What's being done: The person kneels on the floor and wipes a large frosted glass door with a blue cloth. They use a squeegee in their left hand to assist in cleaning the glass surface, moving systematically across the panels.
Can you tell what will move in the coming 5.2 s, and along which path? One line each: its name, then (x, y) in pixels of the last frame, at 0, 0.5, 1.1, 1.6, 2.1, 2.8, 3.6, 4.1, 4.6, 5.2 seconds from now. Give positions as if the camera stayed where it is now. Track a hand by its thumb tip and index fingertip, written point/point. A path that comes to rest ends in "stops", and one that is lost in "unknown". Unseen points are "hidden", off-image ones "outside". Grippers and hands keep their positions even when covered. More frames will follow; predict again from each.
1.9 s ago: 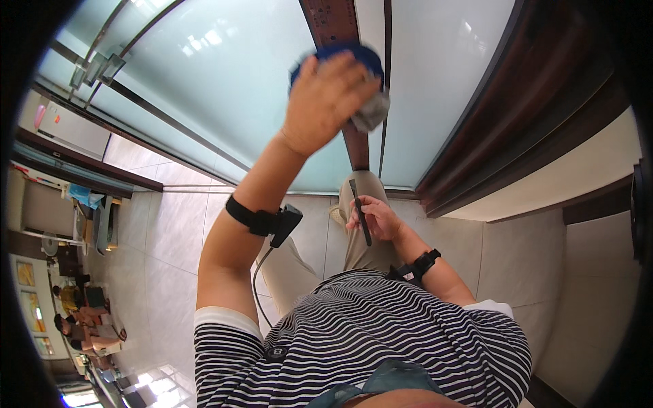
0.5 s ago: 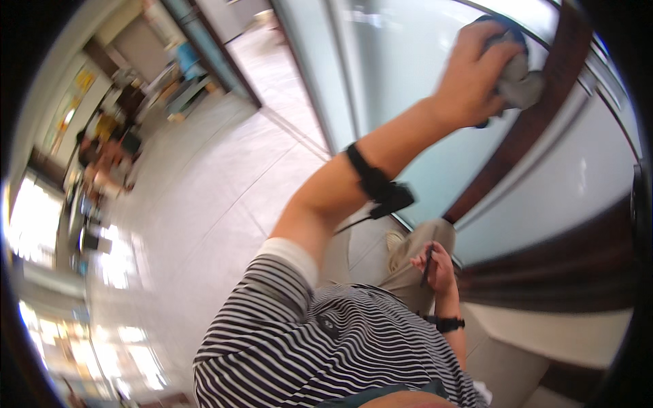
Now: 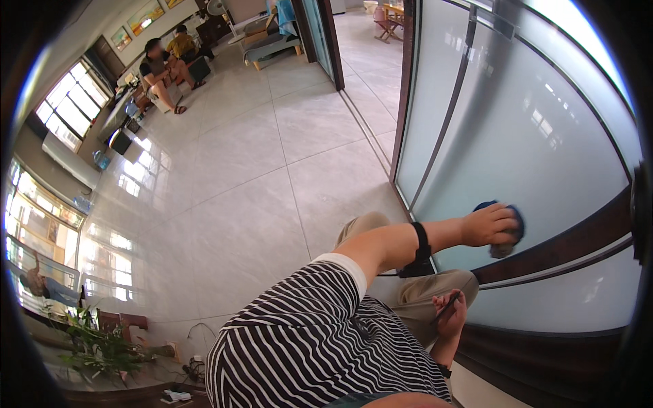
blue and gray cloth bundle: (503, 226) (533, 102) (488, 179) (535, 221) (405, 180) (439, 42) (450, 179) (530, 185) (466, 131) (490, 217)
left hand: (502, 240)/(513, 240) (538, 98)/(533, 56) (486, 194)/(498, 164) (534, 235)/(552, 242) (411, 180)/(414, 171) (421, 9)/(417, 14) (446, 148)/(445, 147) (520, 201)/(538, 209) (472, 127)/(471, 118) (482, 226)/(488, 234)

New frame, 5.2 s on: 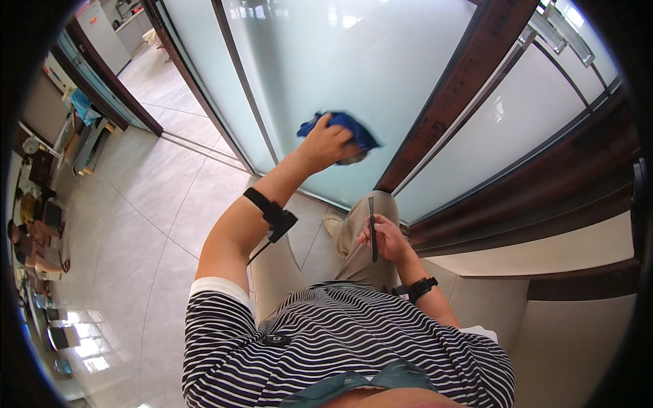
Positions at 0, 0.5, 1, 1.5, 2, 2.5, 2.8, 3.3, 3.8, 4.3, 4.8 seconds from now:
blue and gray cloth bundle: (345, 136) (303, 19) (352, 136) (250, 95) (314, 159) (312, 148) (259, 127) (368, 168) (288, 157) (336, 229) (310, 224)
black-handled metal scraper: (372, 231) (371, 230) (371, 230) (373, 230) (372, 231) (379, 232) (379, 232) (387, 231) (380, 230) (365, 232) hidden
left hand: (345, 149)/(356, 151) (312, 6)/outside (352, 150)/(362, 154) (230, 72)/(225, 75) (288, 143)/(303, 148) (286, 128)/(305, 129) (240, 109)/(249, 110) (348, 147)/(366, 154) (286, 146)/(296, 149) (341, 226)/(349, 219) (313, 212)/(316, 206)
right hand: (377, 225)/(368, 221) (375, 224)/(366, 220) (375, 225)/(366, 220) (376, 224)/(367, 220) (376, 224)/(366, 219) (384, 220)/(375, 215) (383, 221)/(374, 216) (393, 219)/(384, 213) (386, 215)/(376, 209) (350, 215)/(344, 203) (334, 216)/(329, 195)

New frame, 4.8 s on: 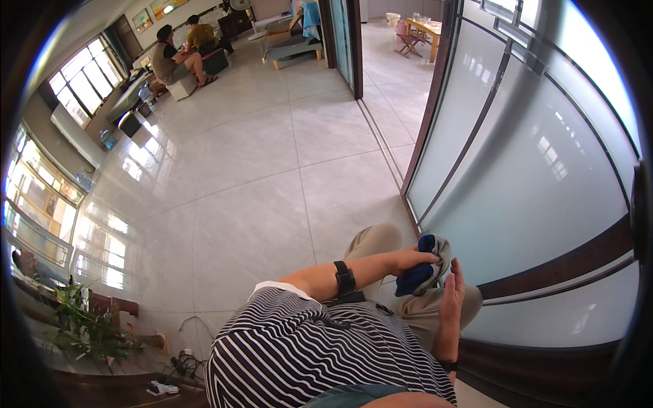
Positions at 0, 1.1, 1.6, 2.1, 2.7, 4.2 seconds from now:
blue and gray cloth bundle: (424, 265) (480, 264) (587, 138) (454, 225) (480, 127) (483, 84)
black-handled metal scraper: hidden (408, 214) (400, 185) (396, 169) (390, 160) (389, 157)
left hand: (437, 259)/(438, 258) (417, 204)/(421, 204) (404, 168)/(408, 170) (399, 150)/(402, 153) (388, 141)/(394, 143) (384, 140)/(389, 141)
right hand: (445, 275)/(453, 260) (475, 274)/(483, 258) (585, 149)/(602, 116) (454, 232)/(449, 222) (483, 143)/(476, 122) (497, 101)/(478, 74)

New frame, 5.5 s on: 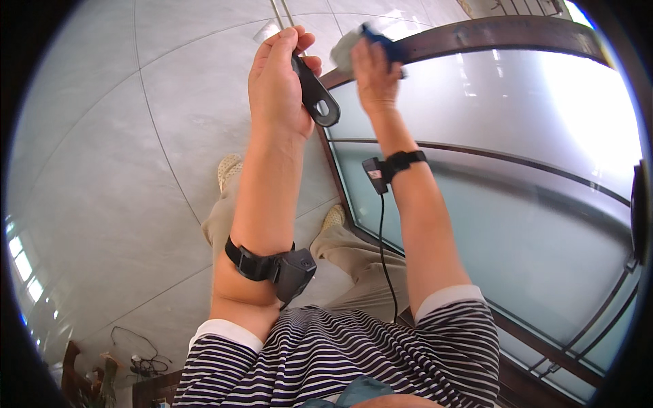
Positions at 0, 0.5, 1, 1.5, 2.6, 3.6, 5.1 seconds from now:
blue and gray cloth bundle: (367, 51) (333, 105) (334, 129) (359, 112) hidden (388, 236) (437, 184)
black-handled metal scraper: (303, 78) (291, 75) (271, 76) (286, 83) (308, 90) (309, 90) (325, 101)
left hand: (289, 33)/(299, 32) (278, 31)/(287, 29) (244, 30)/(256, 31) (252, 30)/(263, 31) (242, 28)/(258, 26) (238, 27)/(253, 24) (270, 28)/(282, 30)
right hand: (364, 67)/(357, 48) (318, 120)/(315, 114) (319, 140)/(320, 137) (357, 127)/(351, 112) (343, 189)/(342, 186) (391, 242)/(390, 240) (449, 202)/(435, 187)

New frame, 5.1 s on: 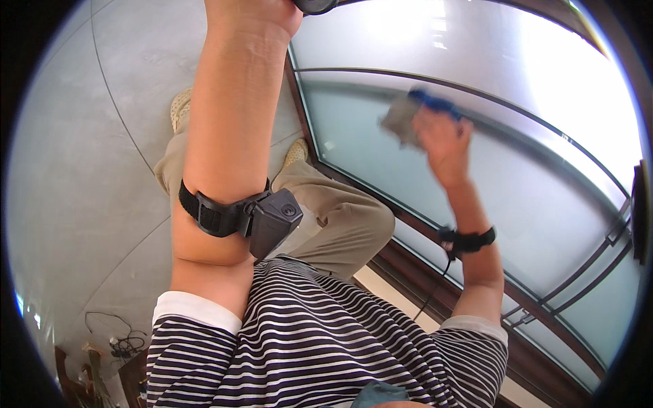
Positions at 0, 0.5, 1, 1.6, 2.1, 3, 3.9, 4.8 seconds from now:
blue and gray cloth bundle: (419, 118) (481, 106) (440, 208) (423, 173) (426, 149) (395, 139) (393, 130) (430, 84)
black-handled metal scraper: (314, 4) (313, 4) outside (367, 56) (369, 131) (379, 90) (362, 52) (352, 30)
left hand: outside outside outside (414, 41)/(411, 45) (434, 137)/(418, 131) (391, 121)/(394, 95) (405, 34)/(395, 35) outside
right hand: (430, 139)/(417, 122) (497, 136)/(488, 105) (443, 219)/(443, 206) (436, 182)/(435, 150) (444, 167)/(440, 149) (399, 157)/(410, 127) (394, 136)/(391, 122) (442, 92)/(438, 74)

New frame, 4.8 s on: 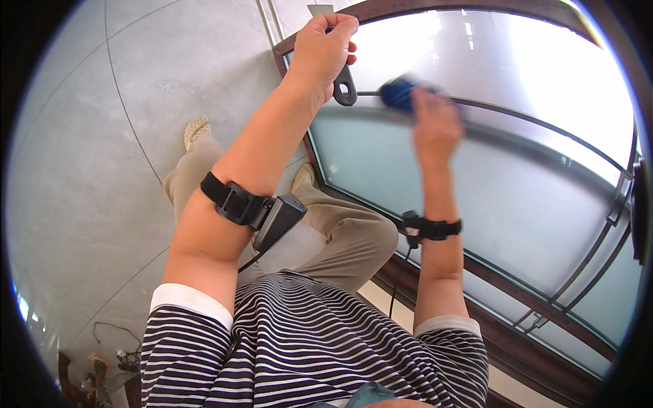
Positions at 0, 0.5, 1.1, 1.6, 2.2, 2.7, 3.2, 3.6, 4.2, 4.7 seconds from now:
blue and gray cloth bundle: (413, 100) (350, 98) (497, 58) (323, 115) (378, 64) (345, 111) (325, 141) (357, 164) (483, 110) (528, 204)
black-handled metal scraper: (335, 59) (328, 52) (320, 37) (326, 42) (327, 44) (331, 44) (335, 46) (318, 40) (297, 39) (255, 56)
left hand: (355, 23)/(352, 25) (340, 11)/(340, 15) outside outside outside outside outside outside/(310, 3) (303, 5)/(304, 10) (266, 27)/(266, 32)
right hand: (426, 106)/(420, 89) (342, 112)/(341, 102) (476, 78)/(493, 62) (323, 125)/(323, 121) (371, 82)/(366, 67) (311, 118)/(304, 105) (315, 150)/(315, 148) (364, 177)/(360, 169) (469, 137)/(475, 121) (520, 222)/(531, 214)

